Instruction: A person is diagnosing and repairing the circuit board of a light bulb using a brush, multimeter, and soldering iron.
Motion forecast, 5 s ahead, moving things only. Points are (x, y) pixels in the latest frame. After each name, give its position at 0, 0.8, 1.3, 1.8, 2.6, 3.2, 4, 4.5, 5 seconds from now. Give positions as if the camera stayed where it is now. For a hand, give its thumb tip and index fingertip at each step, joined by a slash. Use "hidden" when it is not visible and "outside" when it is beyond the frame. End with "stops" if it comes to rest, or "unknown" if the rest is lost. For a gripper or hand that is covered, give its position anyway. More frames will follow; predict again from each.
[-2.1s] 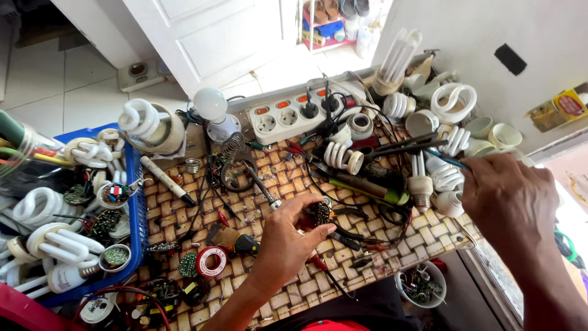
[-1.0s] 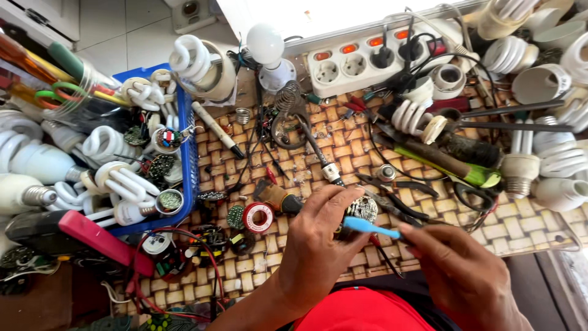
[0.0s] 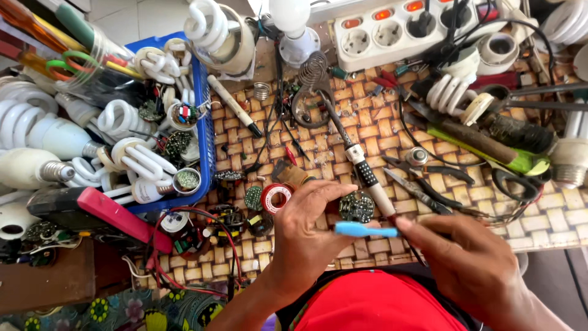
small round circuit board with orange capacitor: (356, 208) (342, 206) (354, 227) (352, 228) (335, 219) (351, 214) (372, 237) (371, 241) (371, 249)
blue and black toothbrush: (390, 232) (441, 192) (405, 207) (406, 211) (432, 193) (408, 212) (408, 183) (417, 207) (423, 202)
left hand: (374, 227)/(353, 187) (345, 228)/(346, 188) (341, 239)/(358, 205) (341, 224)/(370, 214) (319, 205)/(350, 210) (340, 210)/(354, 199) (355, 227)/(372, 219) (362, 251)/(363, 226) (375, 267)/(360, 239)
right hand: (423, 238)/(403, 225) (463, 205)/(460, 186) (436, 222)/(419, 198) (438, 227)/(422, 204) (457, 208)/(451, 187) (402, 234)/(404, 215) (393, 215)/(389, 210) (397, 234)/(393, 235) (400, 240)/(393, 240)

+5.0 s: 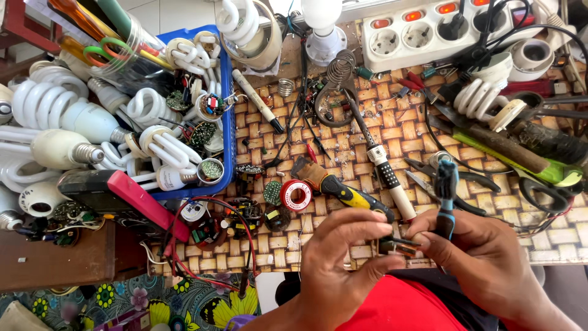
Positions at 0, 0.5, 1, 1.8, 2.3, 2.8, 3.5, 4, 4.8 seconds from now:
small round circuit board with orange capacitor: (393, 246) (386, 241) (392, 238) (388, 251) (379, 237) (382, 232) (372, 228) (371, 232) (369, 235)
blue and black toothbrush: (447, 202) (451, 199) (443, 234) (476, 256) (471, 221) (427, 229) (422, 250) (421, 254) (457, 219)
left hand: (400, 262)/(386, 233) (404, 260)/(383, 229) (407, 264)/(390, 223) (384, 272)/(391, 229) (369, 252)/(378, 217) (366, 237)/(377, 214) (356, 230)/(369, 218) (363, 244)/(357, 225) (356, 246)/(357, 226)
right hand: (420, 239)/(412, 239) (415, 237)/(411, 232) (406, 229)/(411, 223) (428, 244)/(417, 237) (434, 237)/(430, 219) (400, 251)/(406, 234) (434, 255)/(428, 225) (436, 261)/(431, 232) (468, 232)/(461, 211)

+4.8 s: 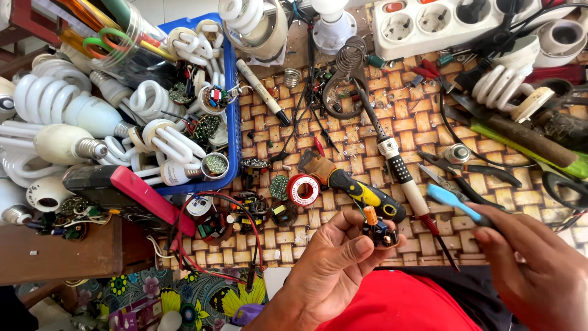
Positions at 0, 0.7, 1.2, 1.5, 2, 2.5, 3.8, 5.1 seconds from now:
small round circuit board with orange capacitor: (379, 231) (383, 233) (400, 245) (401, 242) (400, 242) (403, 248) (409, 180) (509, 175)
blue and black toothbrush: (473, 214) (448, 265) (456, 244) (455, 236) (452, 230) (455, 222) (458, 116) (556, 76)
left hand: (366, 243)/(366, 221) (367, 239)/(384, 219) (390, 261)/(379, 234) (382, 248)/(378, 232) (391, 260)/(373, 233) (403, 275)/(379, 236) (393, 181)/(403, 162) (499, 170)/(514, 157)
right hand: (484, 228)/(477, 206) (458, 271)/(453, 238) (426, 265)/(424, 239) (426, 260)/(420, 238) (426, 255)/(418, 230) (426, 253)/(408, 235) (510, 136)/(485, 99) (527, 236)/(526, 220)

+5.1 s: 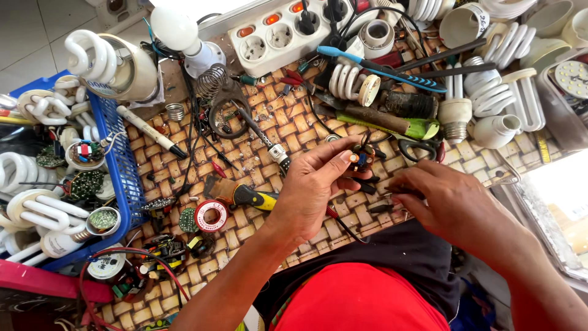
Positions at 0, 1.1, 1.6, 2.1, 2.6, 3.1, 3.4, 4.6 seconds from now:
small round circuit board with orange capacitor: (361, 157) (351, 160) (353, 161) (354, 164) (354, 163) (354, 164) (355, 164) (360, 177)
short thin wire: hidden (392, 169) (421, 151) (392, 186) (382, 186) (380, 180) (380, 175) (422, 156)
left hand: (351, 155)/(362, 141) (342, 157)/(351, 145) (344, 158)/(353, 146) (346, 158)/(356, 149) (345, 159)/(355, 148) (345, 160)/(354, 149) (345, 159)/(355, 150) (352, 176)/(366, 163)
right hand: (398, 200)/(395, 188) (403, 168)/(407, 158) (429, 158)/(427, 134) (389, 199)/(386, 181) (387, 194)/(386, 175) (390, 180)/(390, 166) (392, 177)/(389, 165) (431, 162)/(430, 152)

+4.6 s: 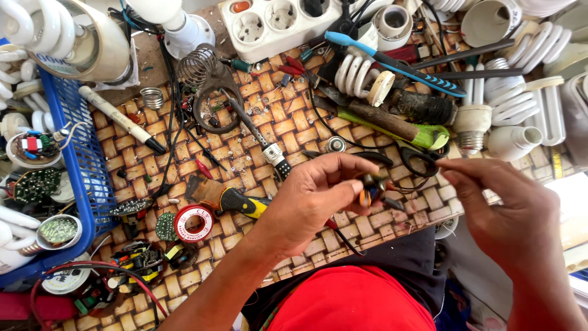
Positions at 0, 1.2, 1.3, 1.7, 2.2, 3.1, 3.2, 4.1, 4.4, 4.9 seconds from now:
small round circuit board with orange capacitor: (370, 189) (364, 196) (364, 197) (366, 197) (357, 191) (362, 188) (362, 189) (373, 197) (373, 197) (378, 212)
short thin wire: (437, 167) (388, 190) (390, 191) (421, 173) (434, 181) (448, 183) (444, 186) (393, 194) (391, 193) (414, 190)
left hand: (360, 188)/(377, 174) (354, 193)/(375, 183) (355, 193)/(375, 183) (354, 194)/(377, 187) (350, 186)/(368, 177) (353, 184)/(369, 174) (355, 185)/(371, 176) (365, 189)/(374, 179) (365, 189)/(375, 180) (371, 215)/(384, 194)
right hand: (447, 174)/(447, 164) (394, 198)/(392, 184) (393, 199)/(389, 188) (425, 179)/(430, 149) (458, 180)/(450, 171) (480, 185)/(447, 156) (462, 186)/(439, 162) (406, 204)/(400, 196) (403, 205)/(398, 194) (413, 194)/(411, 181)

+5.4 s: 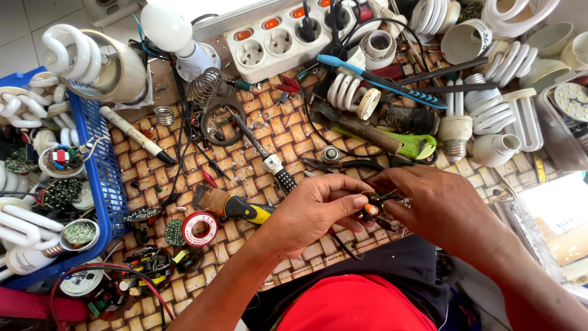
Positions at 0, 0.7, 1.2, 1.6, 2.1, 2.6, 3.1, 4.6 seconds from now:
small round circuit board with orange capacitor: (369, 208) (371, 206) (384, 205) (380, 201) (379, 201) (378, 201) (377, 201) (372, 195)
short thin wire: (390, 197) (414, 175) (402, 191) (409, 191) (398, 189) (395, 189) stops
left hand: (365, 201)/(375, 194) (366, 201)/(373, 188) (378, 222)/(390, 194) (379, 209)/(390, 188) (376, 207)/(389, 186) (376, 206)/(387, 186) (375, 208)/(387, 188) (372, 199)/(376, 180)
right hand: (381, 205)/(378, 187) (417, 185)/(422, 176) (402, 204)/(396, 187) (415, 194)/(413, 184) (419, 196)/(405, 188) (417, 196)/(402, 188) (418, 199)/(402, 187) (395, 199)/(406, 194)

